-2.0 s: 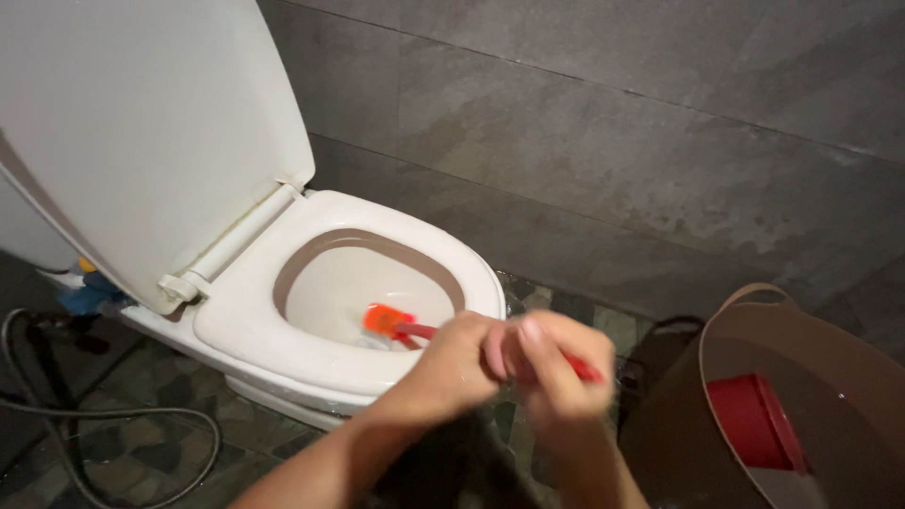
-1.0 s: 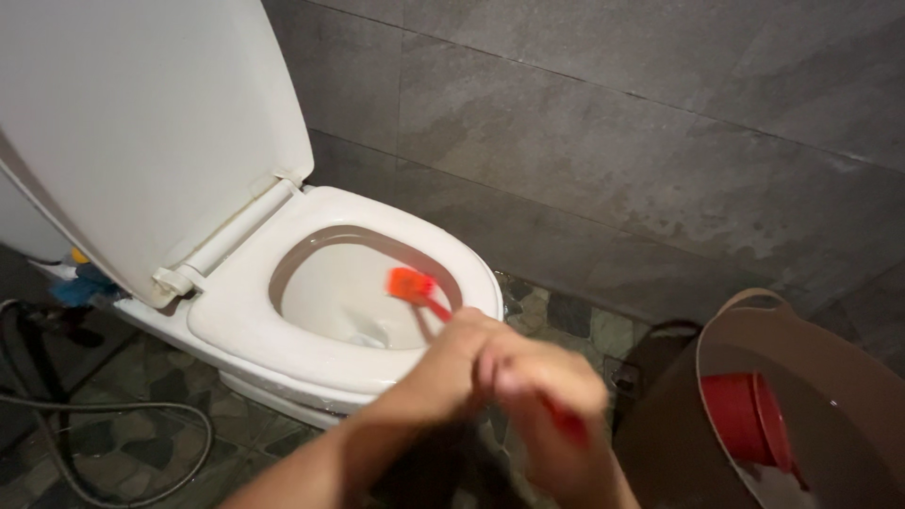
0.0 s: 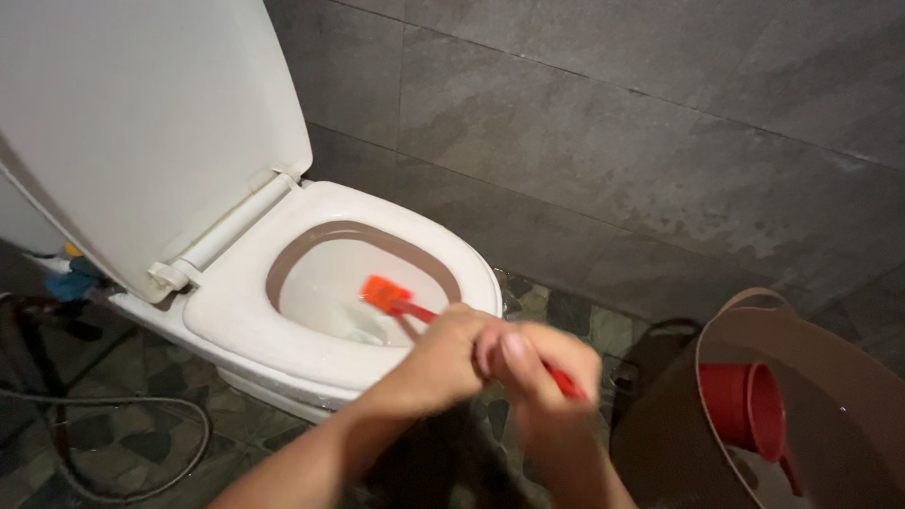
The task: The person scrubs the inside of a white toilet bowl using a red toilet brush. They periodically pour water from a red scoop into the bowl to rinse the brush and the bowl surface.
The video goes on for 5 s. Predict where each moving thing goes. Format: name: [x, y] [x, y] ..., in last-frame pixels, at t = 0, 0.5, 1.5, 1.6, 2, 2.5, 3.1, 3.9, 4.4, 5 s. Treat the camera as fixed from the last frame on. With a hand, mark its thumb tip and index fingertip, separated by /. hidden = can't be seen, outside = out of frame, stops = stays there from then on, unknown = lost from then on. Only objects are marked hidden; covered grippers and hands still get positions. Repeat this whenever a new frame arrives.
red toilet brush: [428, 317] [424, 317] [416, 312] [421, 316] [431, 328] [455, 313] [452, 327] [454, 310] stops
left hand: [513, 355]/[507, 356] [508, 350]/[510, 354] [506, 348]/[503, 348] [506, 354]/[502, 347] [526, 359]/[509, 359] [541, 342]/[533, 342] [544, 356]/[548, 342] [545, 331]/[551, 322] [545, 323]/[548, 318] [545, 321]/[545, 316]
right hand: [510, 337]/[504, 367] [516, 325]/[510, 352] [496, 312]/[475, 349] [495, 332]/[480, 358] [498, 354]/[489, 392] [540, 326]/[529, 368] [585, 316]/[587, 371] [566, 293]/[564, 344] [582, 284]/[581, 333] [571, 287]/[565, 334]

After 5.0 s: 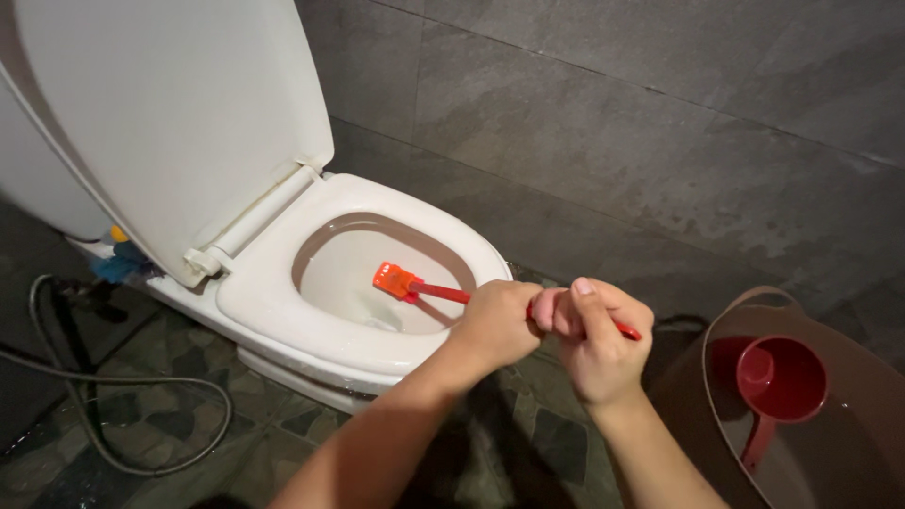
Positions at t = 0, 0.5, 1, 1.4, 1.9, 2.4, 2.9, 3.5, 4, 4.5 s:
red toilet brush: [462, 297] [448, 301] [455, 296] [424, 298] [466, 314] [473, 302] [467, 308] [466, 311] [469, 313] [478, 314]
left hand: [555, 314]/[555, 308] [540, 314]/[542, 308] [554, 307]/[544, 296] [531, 275]/[549, 256] [591, 274]/[586, 274] [582, 261]/[583, 263] [576, 270]/[570, 270] [579, 283]/[571, 279] [585, 294]/[572, 282] [596, 304]/[584, 287]
right hand: [583, 280]/[575, 326] [571, 271]/[566, 317] [558, 268]/[558, 294] [524, 190]/[525, 257] [606, 185]/[610, 259] [608, 186]/[618, 255] [595, 205]/[607, 269] [596, 215]/[595, 277] [601, 223]/[598, 288] [611, 242]/[598, 306]

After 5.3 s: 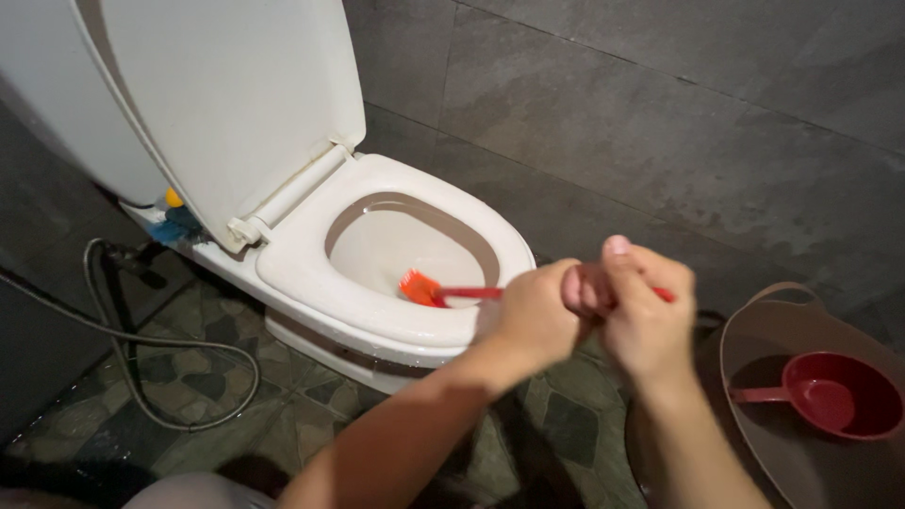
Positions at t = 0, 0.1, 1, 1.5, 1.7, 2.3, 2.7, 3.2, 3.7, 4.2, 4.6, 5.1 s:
red toilet brush: [492, 294] [503, 298] [482, 282] [485, 281] [496, 296] [483, 302] [476, 304] [485, 292] [437, 241] [346, 235] [347, 216] [383, 230]
left hand: [601, 304]/[587, 287] [613, 313]/[601, 295] [578, 292]/[558, 287] [583, 288]/[561, 286] [600, 310]/[583, 299] [583, 322]/[582, 302] [577, 312]/[568, 299] [581, 306]/[578, 295] [472, 244]/[455, 263] [373, 172]/[339, 220] [390, 174]/[349, 211] [436, 186]/[386, 211]
right hand: [620, 232]/[606, 297] [640, 248]/[625, 312] [581, 247]/[569, 300] [595, 244]/[575, 294] [620, 260]/[602, 309] [600, 270]/[586, 323] [606, 242]/[587, 302] [611, 246]/[593, 303] [507, 280]/[504, 261] [468, 283]/[466, 284] stops

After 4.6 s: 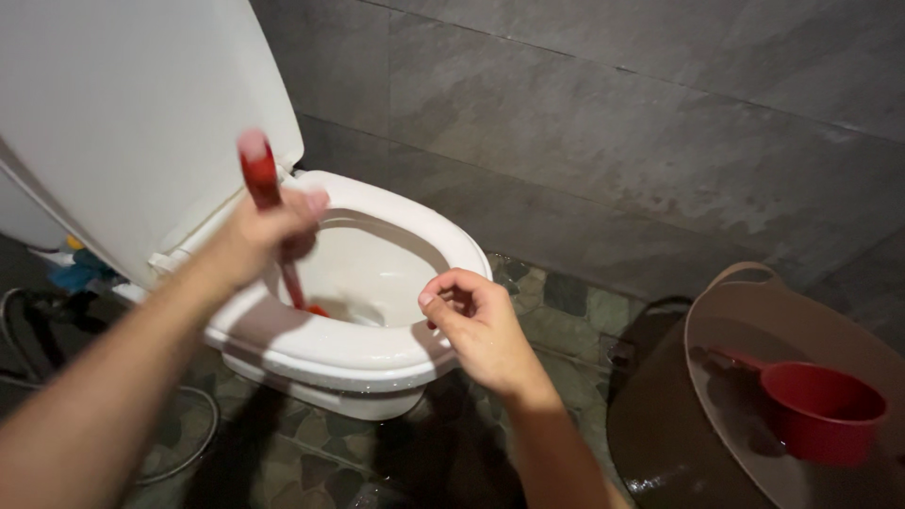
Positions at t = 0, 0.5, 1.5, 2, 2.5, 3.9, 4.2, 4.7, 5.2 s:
red toilet brush: [283, 247] [326, 257] [340, 264] [340, 265] [314, 240] [301, 231] [336, 259] [329, 249] [316, 235]
left hand: [325, 199]/[286, 241] [377, 206]/[328, 237] [396, 221]/[345, 255] [396, 224]/[353, 254] [372, 188]/[326, 225] [368, 154]/[320, 200] [397, 209]/[350, 244] [391, 208]/[343, 239] [379, 187]/[334, 222]
right hand: [422, 299]/[420, 300] [419, 297]/[418, 300] [421, 296]/[419, 298] [425, 291]/[425, 294] [429, 289]/[429, 292] [437, 292]/[436, 290] stops

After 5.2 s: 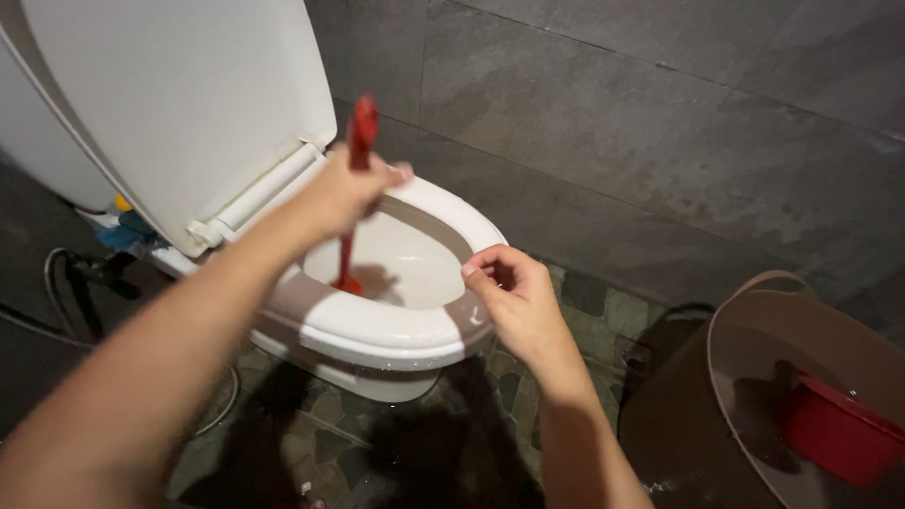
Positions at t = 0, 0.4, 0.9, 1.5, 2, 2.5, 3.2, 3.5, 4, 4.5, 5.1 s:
red toilet brush: [352, 212] [318, 186] [313, 185] [314, 186] [321, 172] [298, 158] [331, 127] [345, 132] [346, 151] [357, 142] [375, 186]
left hand: [416, 169]/[369, 201] [379, 120]/[339, 152] [366, 118]/[329, 147] [375, 130]/[336, 156] [370, 81]/[338, 85] outside/[269, 38] outside/[342, 9] outside/[362, 20] [345, 31]/[346, 71] outside/[350, 39] [401, 72]/[393, 100]

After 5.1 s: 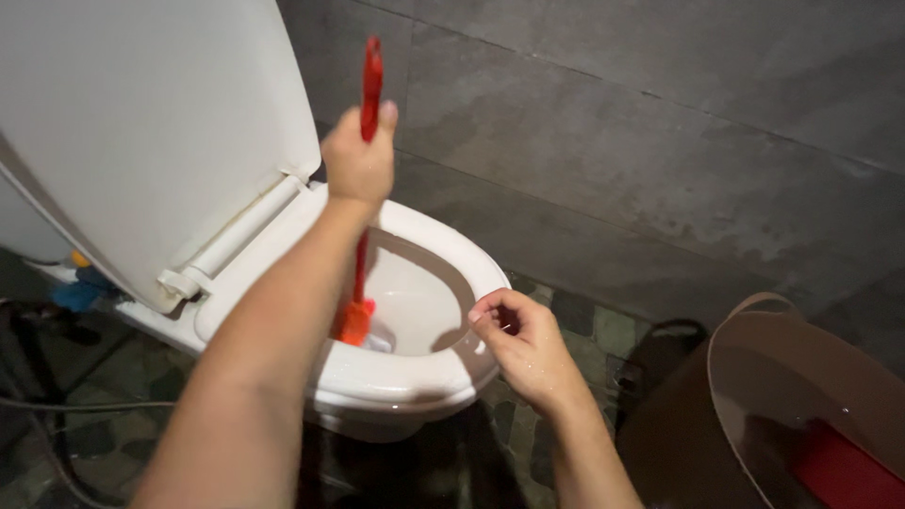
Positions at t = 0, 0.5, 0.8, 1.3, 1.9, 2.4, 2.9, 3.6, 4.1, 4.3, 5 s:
red toilet brush: [365, 226] [368, 229] [344, 200] [353, 218] [393, 190] [407, 228] [400, 232] [402, 218] [444, 229] [447, 245] [439, 243]
left hand: [391, 106]/[382, 135] [396, 108]/[388, 135] [353, 59]/[345, 96] [370, 99]/[361, 132] [383, 79]/[381, 124] [438, 142]/[420, 179] [423, 139]/[407, 186] [409, 114]/[398, 173] [490, 117]/[466, 171] [506, 200]/[469, 241] [503, 186]/[468, 226]
right hand: [473, 318]/[472, 321] [475, 316]/[475, 319] [475, 314]/[475, 317] [476, 316]/[475, 316] [481, 308]/[477, 313] [485, 302]/[483, 306] [487, 301]/[485, 306] [489, 300]/[488, 304] [491, 298]/[491, 303] [493, 297]/[492, 301] [498, 296]/[495, 298]

